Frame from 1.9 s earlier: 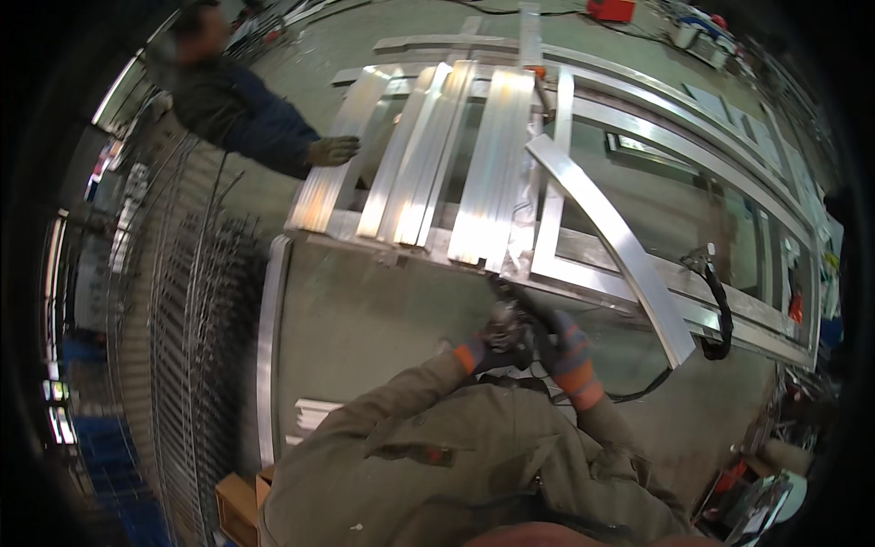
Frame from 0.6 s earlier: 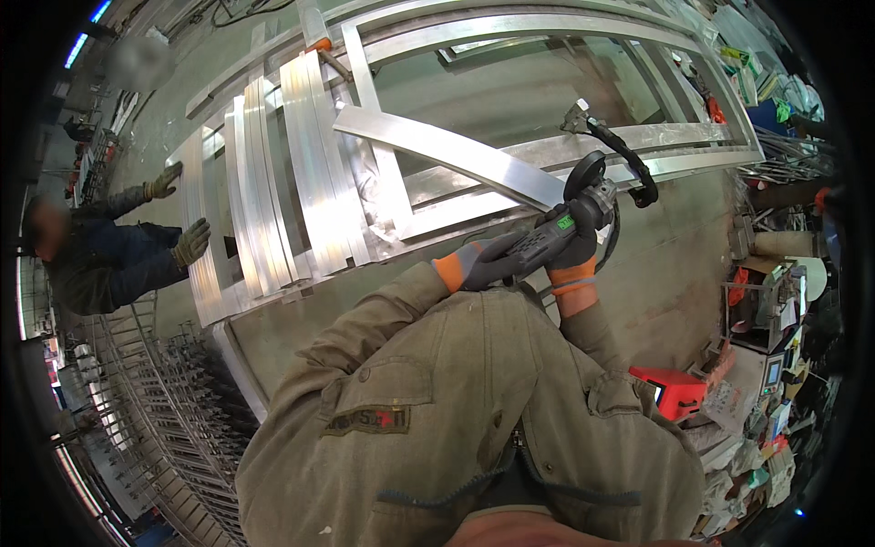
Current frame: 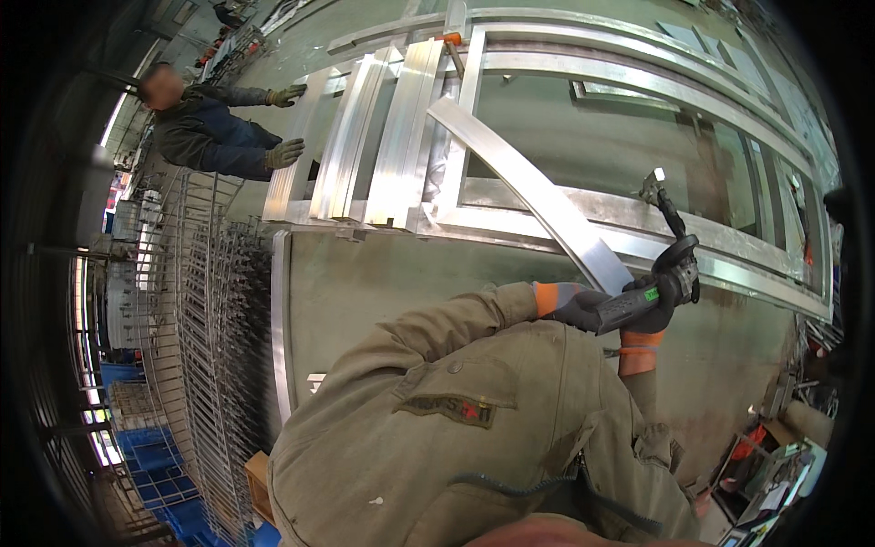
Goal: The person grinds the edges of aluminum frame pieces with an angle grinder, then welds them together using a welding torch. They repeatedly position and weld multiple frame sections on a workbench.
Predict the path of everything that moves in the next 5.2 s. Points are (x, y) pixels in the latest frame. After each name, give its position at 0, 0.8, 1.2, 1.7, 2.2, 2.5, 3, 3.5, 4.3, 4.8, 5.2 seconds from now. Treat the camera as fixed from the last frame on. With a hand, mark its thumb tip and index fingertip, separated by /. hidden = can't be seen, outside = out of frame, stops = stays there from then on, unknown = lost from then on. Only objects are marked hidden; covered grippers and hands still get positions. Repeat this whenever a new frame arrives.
angle grinder: (659, 289) (695, 336) (670, 337) (656, 339) (663, 376) (659, 383) (652, 386) (633, 348) (631, 327) stops
aluminum profile bar: (539, 191) (542, 197) (537, 196) (548, 198) (549, 191) (553, 185) (574, 189) (555, 206) stops
left hand: (599, 328)/(616, 311) (537, 222)/(575, 189) (542, 219)/(562, 204) (544, 222)/(568, 196) (540, 208)/(563, 195) (544, 189)/(558, 184) (563, 196)/(575, 196) (540, 221)/(570, 192) (545, 219)/(570, 195) (543, 218)/(568, 195) (540, 214)/(565, 190)
right hand: (667, 279)/(657, 281) (673, 344)/(670, 340) (651, 339)/(647, 343) (632, 351)/(634, 350) (640, 378)/(640, 378) (637, 380)/(637, 383) (631, 381)/(631, 384) (613, 352)/(617, 349) (612, 337)/(616, 332) (612, 340)/(613, 339) (612, 342)/(611, 344)

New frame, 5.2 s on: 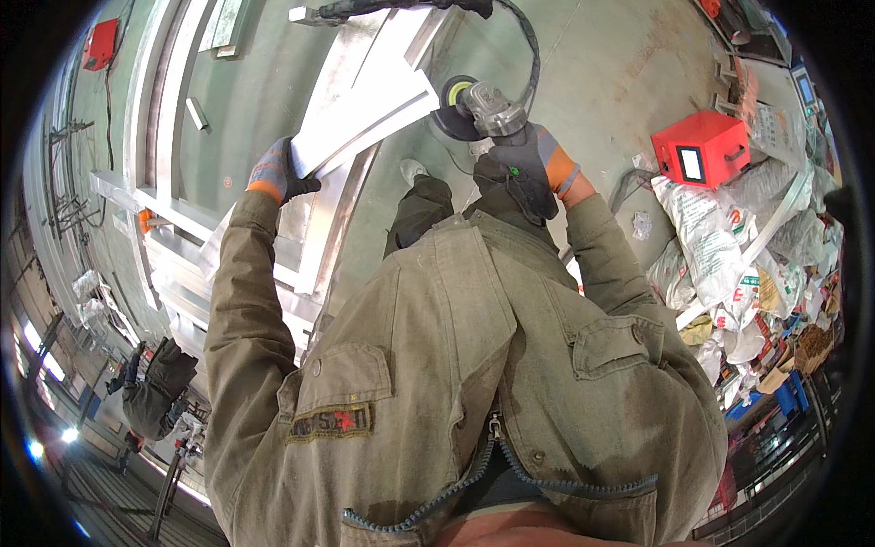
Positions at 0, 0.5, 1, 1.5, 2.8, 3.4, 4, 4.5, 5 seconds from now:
angle grinder: (492, 116) (488, 129) (485, 130) (480, 130) (580, 82) (576, 43) (569, 58) (550, 61) (562, 66)
aluminum profile bar: (308, 152) (308, 147) (306, 146) (304, 147) (247, 118) (143, 251) (271, 167) (274, 171) (278, 165)
left hand: (317, 182)/(298, 140) (315, 177)/(296, 138) (314, 178)/(292, 137) (310, 179)/(289, 137) (258, 105)/(236, 98) (104, 290)/(118, 265) (248, 190)/(262, 172) (312, 168)/(303, 164) (304, 144)/(289, 131)
right hand: (494, 152)/(497, 148) (491, 163)/(492, 160) (483, 161)/(481, 148) (476, 161)/(473, 145) (581, 91)/(581, 98) (577, 51)/(573, 51) (565, 73)/(570, 80) (558, 79)/(552, 84) (566, 88)/(563, 88)

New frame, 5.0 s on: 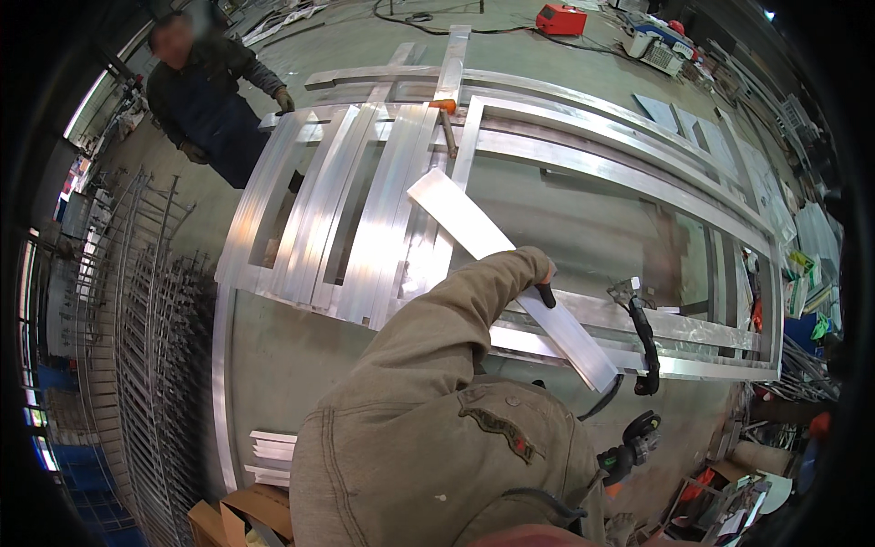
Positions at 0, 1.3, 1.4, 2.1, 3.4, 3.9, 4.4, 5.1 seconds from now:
angle grinder: (633, 446) (631, 449) (630, 452) (627, 453) (608, 434) (611, 428) stops
aluminum profile bar: (517, 273) (533, 297) (536, 297) (537, 305) (541, 301) stops
left hand: (543, 301)/(543, 280) (552, 313)/(548, 306) (554, 317)/(549, 307) (575, 325)/(559, 316) (570, 341)/(578, 319) (569, 340)/(573, 319) stops
right hand: (622, 454)/(619, 452) (624, 453)/(619, 455) (622, 455)/(616, 457) (615, 455)/(613, 452) (592, 441)/(590, 441) (596, 433)/(595, 433) stops

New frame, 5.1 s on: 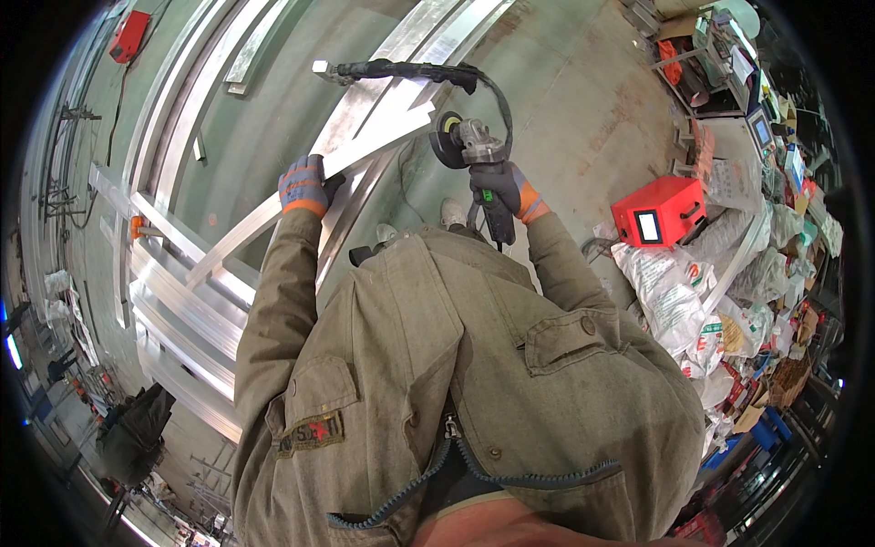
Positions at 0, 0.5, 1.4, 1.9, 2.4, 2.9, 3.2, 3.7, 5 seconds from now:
angle grinder: (481, 153) (478, 144) (476, 145) (474, 155) (509, 151) (466, 202) (436, 232) (393, 295) hidden
left hand: (342, 178)/(321, 167) (342, 179)/(322, 167) (339, 178)/(319, 162) (341, 178)/(320, 165) (389, 189)/(370, 155) (449, 245)/(451, 229) (435, 266)/(427, 255) (406, 309)/(420, 314) (326, 365)/(327, 365)
right hand: (475, 178)/(473, 177) (473, 168)/(471, 168) (473, 169)/(469, 168) (471, 182)/(472, 183) (507, 159)/(501, 162) (461, 184)/(463, 194) (424, 211)/(429, 220) (377, 288)/(380, 287) (433, 227)/(435, 221)

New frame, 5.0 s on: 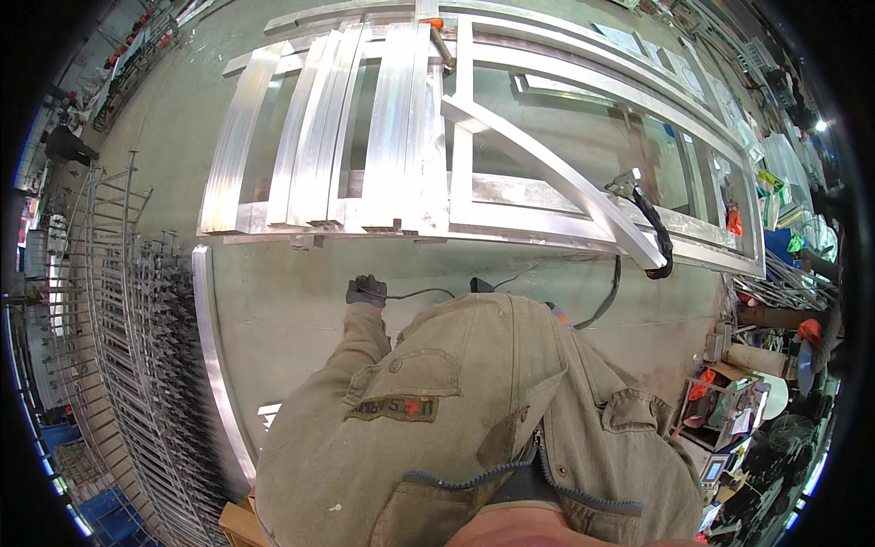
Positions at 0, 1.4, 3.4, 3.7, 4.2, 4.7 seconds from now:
left hand: (351, 277)/(359, 277) (357, 276)/(362, 271) (390, 267)/(383, 259) (396, 259)/(390, 252) (399, 250)/(388, 244) (402, 257)/(403, 249)
right hand: (537, 308)/(537, 307) (537, 321)/(539, 319) (540, 338)/(546, 338) stops

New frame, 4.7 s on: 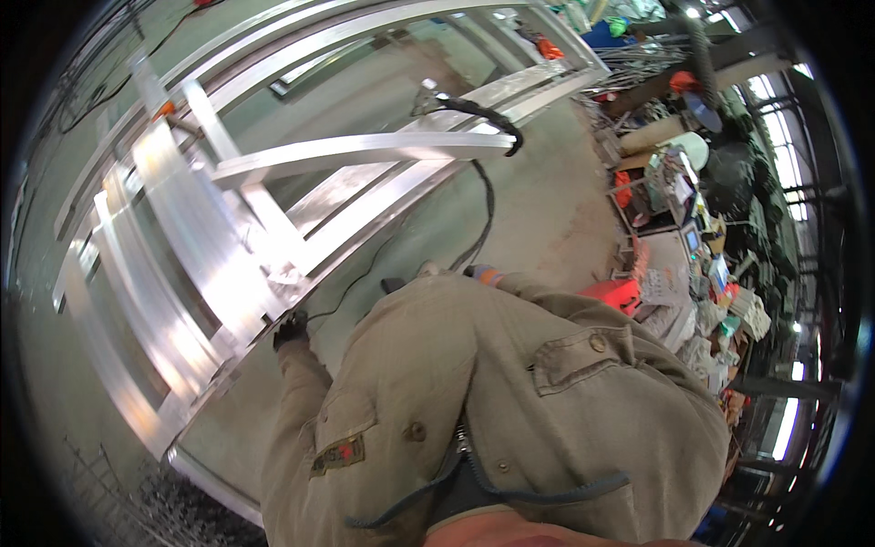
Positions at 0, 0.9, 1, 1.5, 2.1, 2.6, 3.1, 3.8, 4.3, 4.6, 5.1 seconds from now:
aluminum profile bar: (366, 148) (366, 148) (366, 148) (383, 155) (437, 62) (397, 49) (255, 170) (293, 141) (285, 132) (269, 146) (257, 158)
aluminum profile bar: hidden hidden hidden (383, 151) (445, 55) (521, 51) (521, 47) stops
left hand: (301, 324)/(296, 316) (297, 284)/(295, 285) (306, 296)/(307, 298) (374, 179)/(373, 198) (452, 50)/(452, 59) (436, 29)/(429, 33) (302, 109)/(292, 117) (317, 110)/(322, 112) (278, 154)/(253, 166) (263, 193)/(245, 217) (269, 182)/(236, 205)
right hand: (459, 286)/(465, 279) (494, 184)/(518, 151) (494, 170)/(514, 133) (480, 166)/(470, 152) (544, 135)/(524, 112) (557, 100)/(543, 98) (553, 92)/(550, 92) (419, 125)/(401, 122) (328, 187)/(335, 162) (301, 206)/(313, 170) (287, 225)/(295, 187)

